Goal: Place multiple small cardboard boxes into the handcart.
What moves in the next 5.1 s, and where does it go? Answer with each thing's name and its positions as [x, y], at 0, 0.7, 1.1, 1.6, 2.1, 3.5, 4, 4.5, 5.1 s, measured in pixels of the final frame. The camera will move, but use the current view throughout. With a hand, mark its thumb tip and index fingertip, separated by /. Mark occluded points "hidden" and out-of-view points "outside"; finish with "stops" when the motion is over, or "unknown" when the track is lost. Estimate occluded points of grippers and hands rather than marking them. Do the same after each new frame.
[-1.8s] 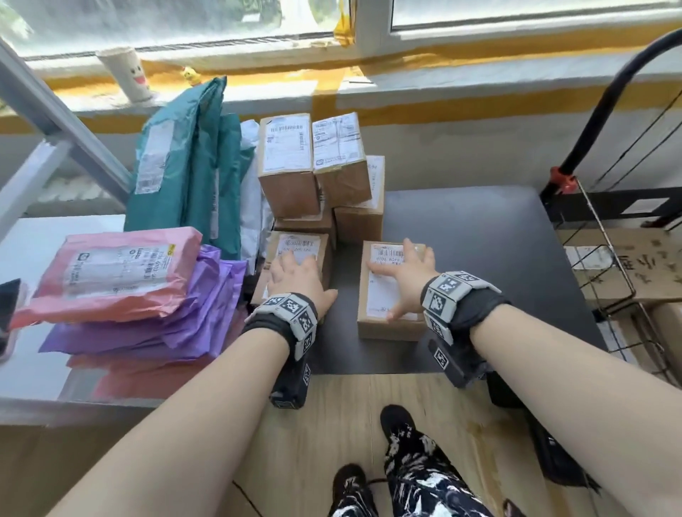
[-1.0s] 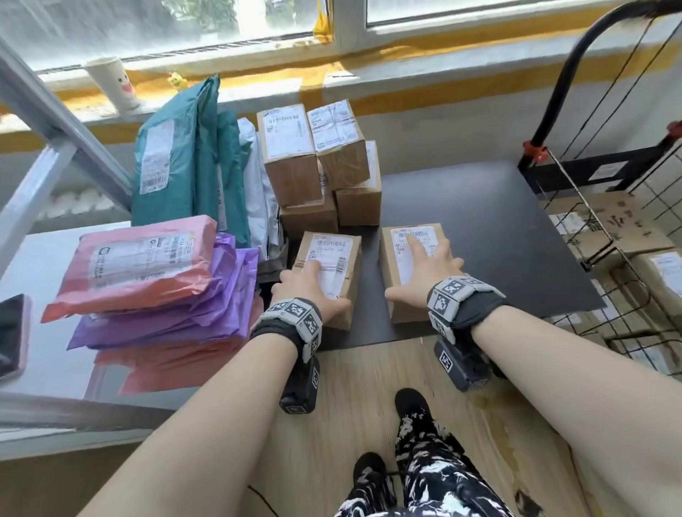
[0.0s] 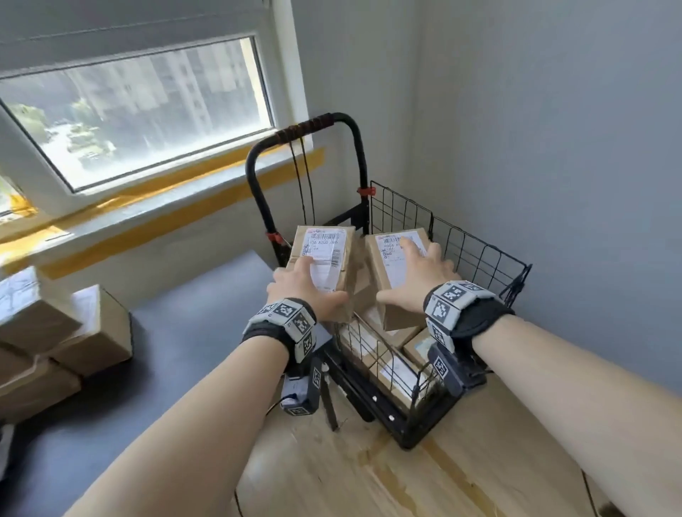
small cardboard box with white label: [323, 267] [379, 237] [370, 267] [362, 301] [363, 314] [368, 319] stops
small cardboard box with white label: [400, 272] [429, 233] [408, 257] [387, 286] [386, 296] stops
left hand: [345, 292]/[312, 260] [401, 246]/[367, 241] [391, 268]/[360, 271] [383, 305]/[357, 310] [385, 318]/[358, 320] [372, 304]/[359, 309] [348, 239]/[332, 241] [212, 280]/[188, 281] outside
right hand: [374, 297]/[402, 244] [423, 247]/[431, 217] [406, 269]/[408, 248] [390, 304]/[386, 284] [387, 315]/[383, 292] [405, 293]/[388, 276] [371, 232]/[365, 220] [266, 251]/[266, 234] [64, 306]/[69, 273]

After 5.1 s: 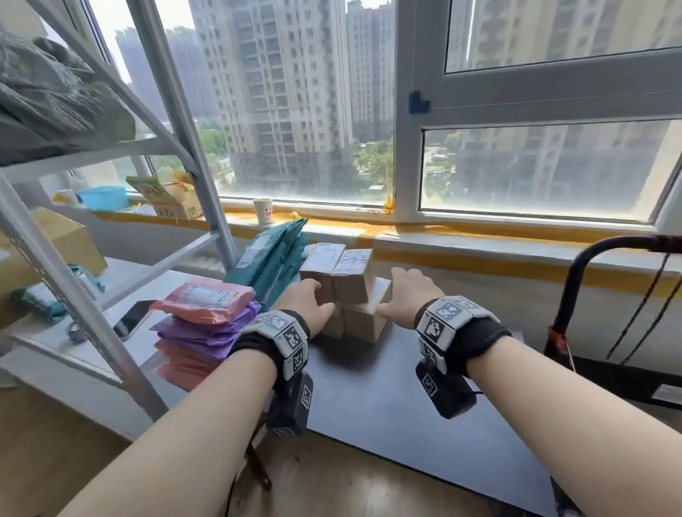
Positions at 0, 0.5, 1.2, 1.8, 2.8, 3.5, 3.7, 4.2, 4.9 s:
small cardboard box with blue-marked label: [321, 269] [321, 269] [323, 260] [368, 233] outside outside outside outside outside
small cardboard box with wide white label: [353, 274] [353, 274] [370, 267] [436, 259] outside outside outside outside outside
left hand: [331, 301]/[318, 283] [323, 275]/[311, 260] [334, 276]/[323, 257] [372, 253]/[364, 229] outside outside outside outside outside
right hand: [379, 304]/[394, 281] [344, 281]/[350, 260] [344, 275]/[360, 259] [400, 266]/[429, 242] outside outside outside outside outside

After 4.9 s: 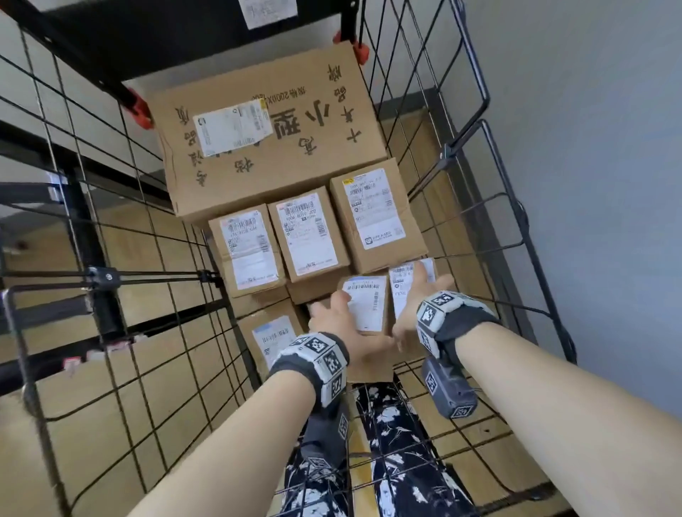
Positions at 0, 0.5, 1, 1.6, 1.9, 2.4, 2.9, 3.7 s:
small cardboard box with blue-marked label: [365, 314] [375, 333] [362, 328] [354, 323] [353, 325] [354, 328] [350, 330] [366, 327]
small cardboard box with wide white label: [413, 290] [407, 290] [411, 295] [415, 303] [409, 308] [401, 312] [397, 317] [413, 292]
left hand: [396, 341]/[346, 299] [380, 347]/[357, 307] [357, 351]/[347, 329] [349, 336]/[311, 290] [356, 333]/[322, 275] [353, 332]/[306, 280] [364, 326]/[317, 284] [364, 319]/[334, 284]
right hand: [396, 337]/[417, 269] [405, 308]/[411, 266] [380, 314]/[383, 321] [398, 327]/[418, 288] [395, 312]/[417, 279] [424, 285]/[429, 277] [383, 306]/[417, 294] [388, 298]/[427, 286]

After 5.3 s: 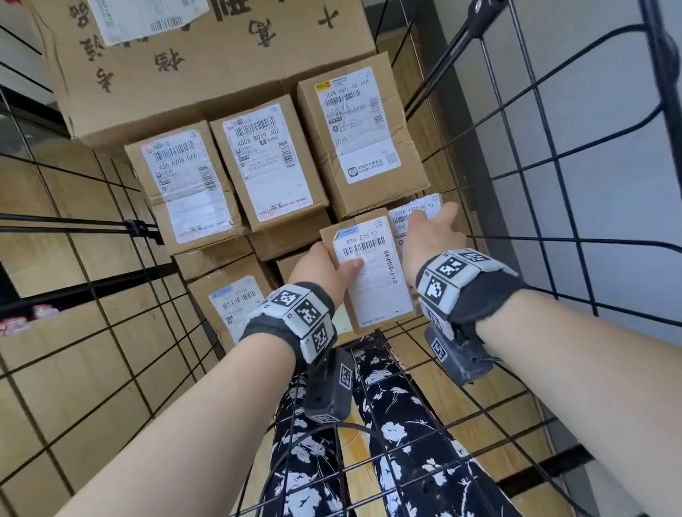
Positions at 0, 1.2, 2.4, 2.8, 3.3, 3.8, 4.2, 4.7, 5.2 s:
left hand: [358, 257]/[338, 255] [234, 252]/[218, 227] unknown
right hand: [409, 247]/[416, 226] [346, 212]/[336, 220] unknown

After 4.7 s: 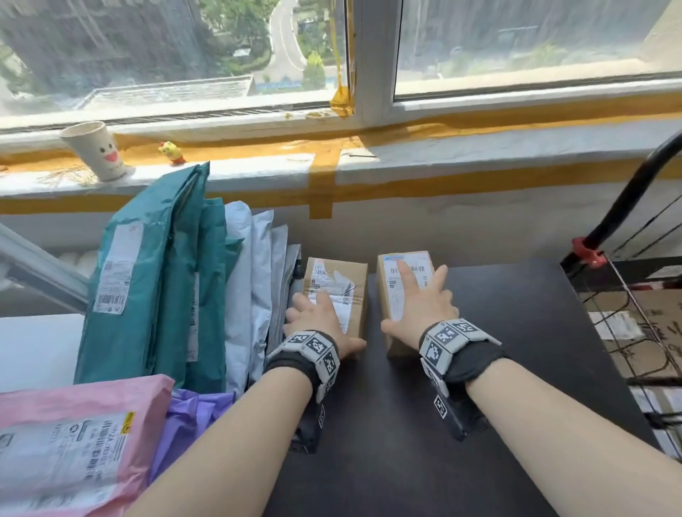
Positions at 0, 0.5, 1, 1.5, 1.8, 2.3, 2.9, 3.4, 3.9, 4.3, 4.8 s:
small cardboard box with torn label: [335, 296] [455, 282] outside outside outside outside outside outside stops
small cardboard box with long label: [406, 293] [564, 309] outside outside outside outside outside outside stops
left hand: [365, 342]/[321, 297] [488, 337]/[438, 266] outside outside outside outside outside outside/[676, 513] outside/[677, 512] outside outside
right hand: [383, 324]/[400, 263] [540, 336]/[612, 270] outside outside outside outside outside outside outside outside outside

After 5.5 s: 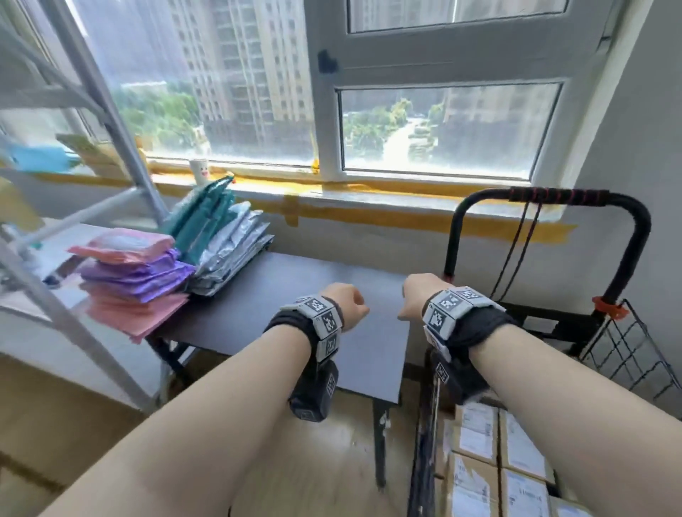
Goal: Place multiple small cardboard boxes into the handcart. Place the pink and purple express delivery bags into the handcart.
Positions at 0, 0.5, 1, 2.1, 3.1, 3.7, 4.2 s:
pink delivery bag: [124, 245] [124, 245] [124, 245] [141, 222] [218, 208] [431, 288] [604, 416]
purple delivery bag: [130, 268] [130, 268] [130, 268] [147, 260] [170, 210] [375, 257] [520, 329]
left hand: [369, 302]/[362, 300] [176, 283]/[180, 285] [120, 245]/[124, 249] [117, 262]/[138, 249] [154, 199]/[160, 203] [355, 255]/[372, 254] [505, 317]/[513, 328]
right hand: [403, 309]/[415, 308] [219, 284]/[232, 276] [158, 237]/[165, 232] [143, 231]/[164, 218] [212, 221]/[243, 210] [418, 306]/[473, 308] [577, 418]/[671, 465]

